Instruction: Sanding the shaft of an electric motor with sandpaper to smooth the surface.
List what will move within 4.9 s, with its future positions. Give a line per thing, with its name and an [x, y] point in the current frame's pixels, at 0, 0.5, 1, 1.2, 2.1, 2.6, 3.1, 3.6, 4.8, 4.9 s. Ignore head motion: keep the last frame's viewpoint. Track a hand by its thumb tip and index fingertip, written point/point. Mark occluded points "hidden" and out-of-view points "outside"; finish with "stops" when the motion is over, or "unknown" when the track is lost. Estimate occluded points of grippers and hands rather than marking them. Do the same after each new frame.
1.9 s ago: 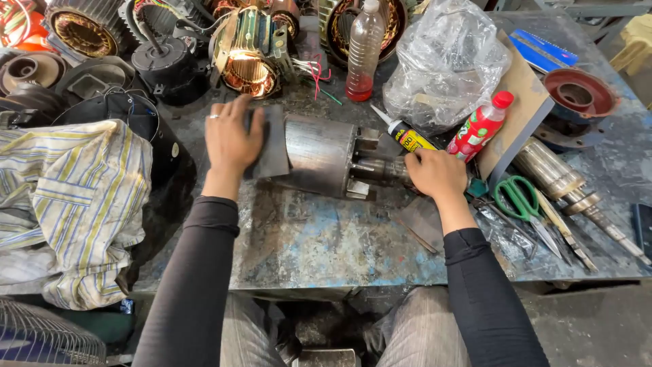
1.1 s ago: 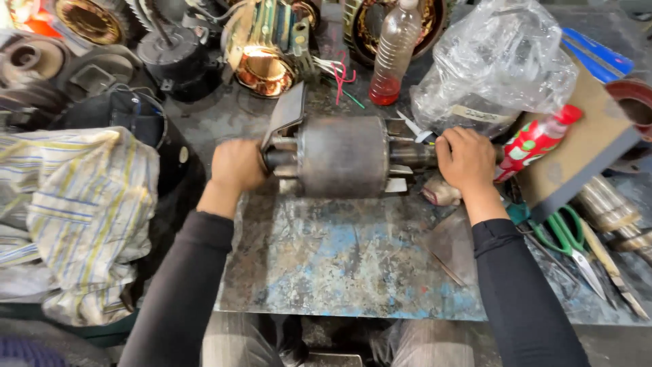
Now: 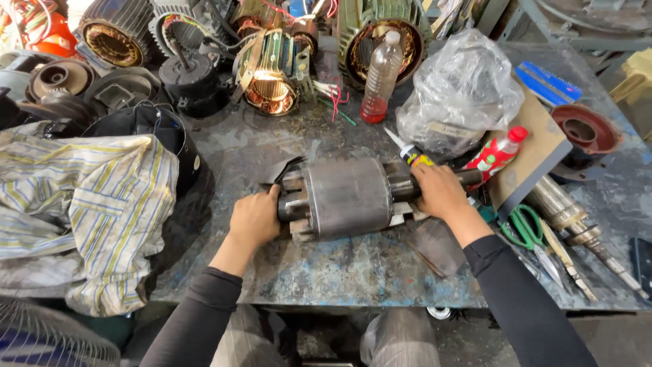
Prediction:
metal motor rotor with shaft: [346, 198] [352, 220] [336, 277] [335, 260] [348, 245] [350, 250] [351, 252] [342, 247] [309, 183] [308, 179]
folded dark gray sandpaper: [279, 172] [279, 172] [279, 172] [279, 172] [279, 172] [293, 193] [457, 222] [410, 186] [406, 257] [407, 255]
left hand: [272, 218]/[276, 190] [275, 237]/[275, 218] [257, 296]/[256, 279] [256, 286]/[258, 259] [267, 253]/[275, 229] [274, 251]/[281, 231] [269, 258]/[276, 238] [269, 284]/[264, 259] [251, 221]/[246, 194] [251, 217]/[244, 190]
right hand: [422, 198]/[411, 173] [434, 219]/[424, 203] [431, 285]/[429, 284] [424, 277]/[427, 274] [324, 180]/[312, 165] [303, 206]/[282, 170] [449, 228]/[465, 220] [410, 196]/[412, 181] [395, 263]/[408, 242] [395, 262]/[408, 241]

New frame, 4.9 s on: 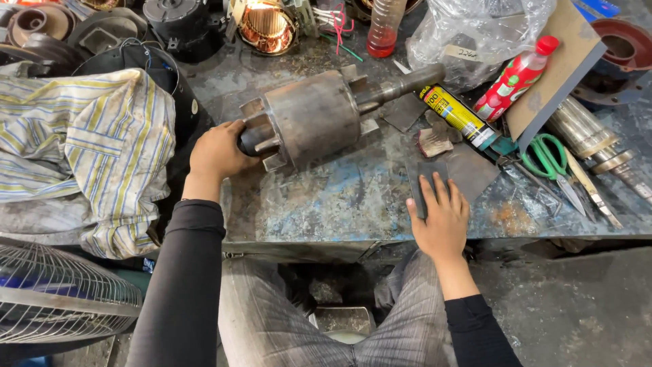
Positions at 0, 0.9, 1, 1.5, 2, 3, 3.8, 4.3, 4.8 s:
metal motor rotor with shaft: [312, 118] [326, 138] [335, 148] [360, 177] [359, 178] [358, 182] [355, 165] [351, 164] [350, 168]
folded dark gray sandpaper: [420, 192] [426, 198] [439, 188] [453, 170] [407, 164] [369, 173] [343, 206] [358, 186] [388, 166]
left hand: [255, 160]/[246, 133] [272, 188]/[255, 158] [283, 205]/[264, 176] [292, 227]/[280, 200] [297, 230]/[284, 201] [299, 223]/[290, 200] [296, 216]/[280, 198] stops
right hand: [408, 200]/[421, 179] [403, 208]/[422, 184] [434, 200]/[434, 190] [439, 210]/[446, 177] [385, 175]/[395, 145] [340, 168]/[340, 145] [317, 221]/[319, 181] [336, 198]/[331, 162] [370, 159]/[379, 125]

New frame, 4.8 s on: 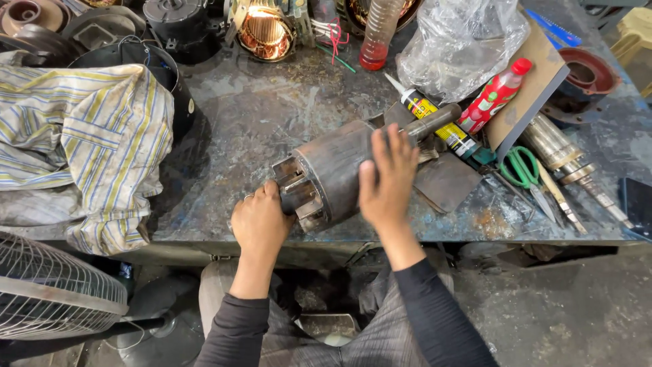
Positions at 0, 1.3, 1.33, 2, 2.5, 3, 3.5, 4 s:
folded dark gray sandpaper: [380, 168] [351, 177] [368, 171] [317, 168] [293, 166] [292, 162] [289, 176] [289, 180]
right hand: [363, 162]/[372, 130] [330, 180]/[324, 151] [342, 168]/[339, 142] [288, 177]/[296, 147] [257, 179]/[267, 149] [261, 192]/[268, 144] [265, 212]/[268, 161] [270, 205]/[268, 162]

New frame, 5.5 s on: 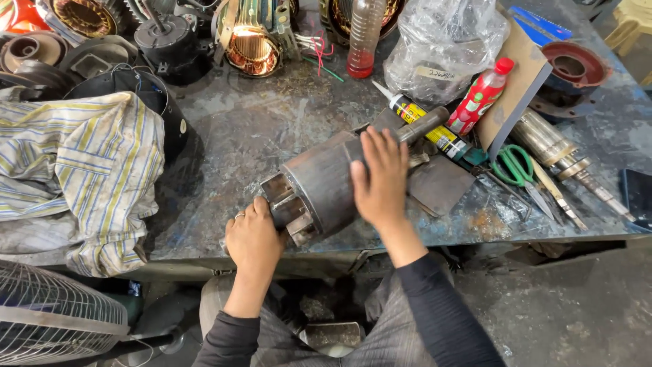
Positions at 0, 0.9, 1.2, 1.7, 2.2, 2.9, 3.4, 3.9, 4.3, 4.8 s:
metal motor rotor with shaft: [331, 183] [335, 188] [337, 192] [333, 188] [317, 165] stops
folded dark gray sandpaper: [369, 163] hidden hidden [362, 166] [363, 155] [314, 172] [338, 149] [335, 122] [318, 136] [306, 138]
left hand: [284, 235]/[261, 210] [281, 235]/[263, 214] [278, 238]/[264, 217] [278, 236]/[259, 209] [274, 215]/[254, 196] [272, 213]/[250, 192] [269, 210]/[251, 193] stops
right hand: [354, 163]/[361, 134] [295, 155]/[310, 148] [310, 146]/[328, 149] [340, 160]/[340, 138] [347, 154]/[352, 122] [294, 190]/[288, 155] [317, 145]/[316, 123] [308, 120]/[320, 99] [291, 146]/[298, 110] [275, 154]/[278, 108]

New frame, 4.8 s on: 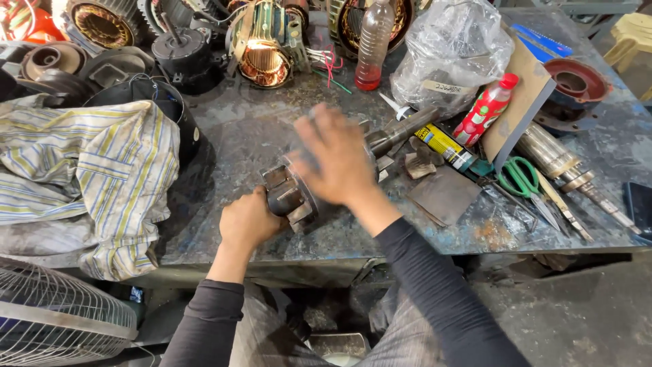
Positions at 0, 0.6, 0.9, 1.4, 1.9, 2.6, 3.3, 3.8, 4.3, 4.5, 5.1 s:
folded dark gray sandpaper: [321, 148] [349, 120] [278, 161] [276, 169] [283, 161] [300, 165] [346, 127] [320, 151] [319, 197] [352, 173] [312, 211]
right hand: [291, 162]/[295, 119] [324, 135]/[346, 92] [248, 195]/[255, 134] [249, 206]/[254, 146] [249, 191]/[261, 128] [273, 190]/[279, 136] [319, 140]/[330, 97] [296, 168]/[307, 117] [295, 216]/[301, 175] [337, 179]/[349, 147] [299, 238]/[302, 195]

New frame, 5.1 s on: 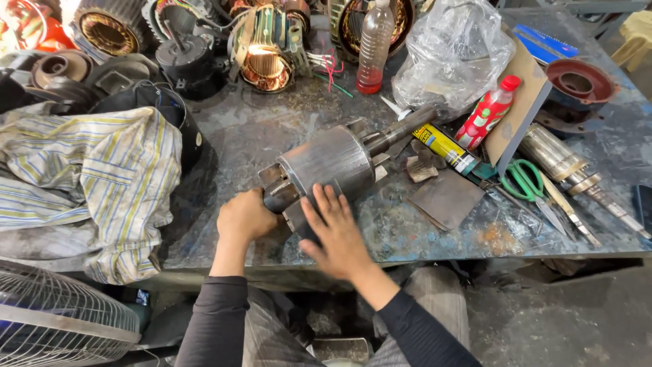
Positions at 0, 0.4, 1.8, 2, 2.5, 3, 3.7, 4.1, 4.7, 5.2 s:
folded dark gray sandpaper: [311, 216] [307, 217] [294, 195] [330, 177] [318, 163] [276, 167] [328, 145] [263, 164] [262, 160] [292, 156]
right hand: [298, 242]/[300, 200] [277, 254]/[285, 203] [271, 224]/[284, 172] [306, 196]/[314, 155] [296, 181]/[296, 147] [254, 192]/[255, 151] [304, 159]/[309, 121] [238, 194]/[241, 146] [238, 191]/[241, 144] [266, 178]/[274, 138]

